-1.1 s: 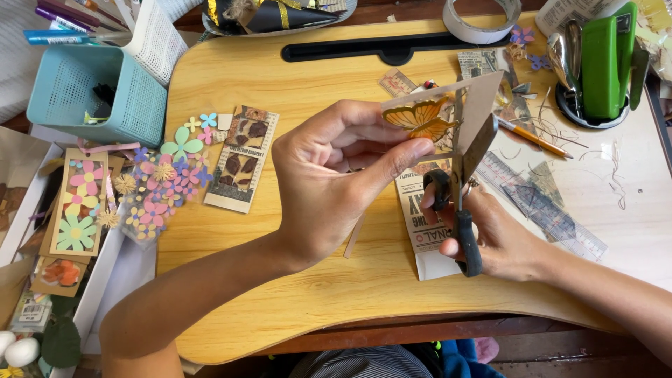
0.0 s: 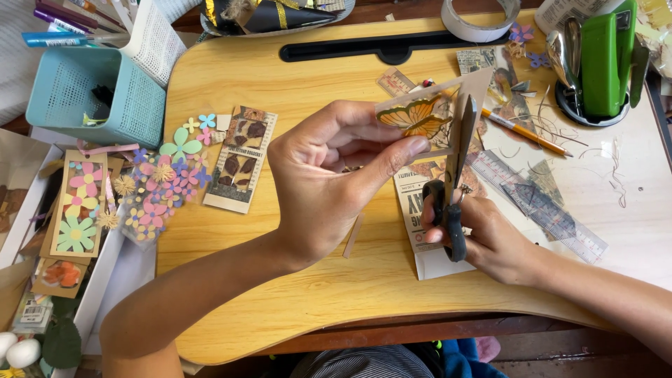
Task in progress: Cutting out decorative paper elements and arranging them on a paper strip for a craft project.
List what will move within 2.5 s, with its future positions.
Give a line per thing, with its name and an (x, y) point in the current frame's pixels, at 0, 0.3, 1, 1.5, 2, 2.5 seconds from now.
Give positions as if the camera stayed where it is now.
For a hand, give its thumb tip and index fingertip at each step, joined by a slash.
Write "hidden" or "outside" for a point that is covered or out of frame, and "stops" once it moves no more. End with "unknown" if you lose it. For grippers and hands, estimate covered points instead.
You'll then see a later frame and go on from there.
black-handled scissors: (452, 189) (459, 192) (465, 177) (473, 189) (481, 233) (481, 233)
orange butterfly paper cutout: (421, 119) (432, 135) (428, 128) (418, 172) (404, 199) (415, 179)
left hand: (421, 150)/(397, 132) (431, 167)/(413, 141) (430, 160)/(415, 126) (399, 163)/(417, 160) (405, 191)/(429, 139) (340, 181)/(318, 180)
right hand: (426, 235)/(430, 228) (433, 238)/(432, 222) (438, 220)/(438, 220) (492, 206)/(498, 183) (429, 195)/(421, 192) (439, 193)/(436, 185)

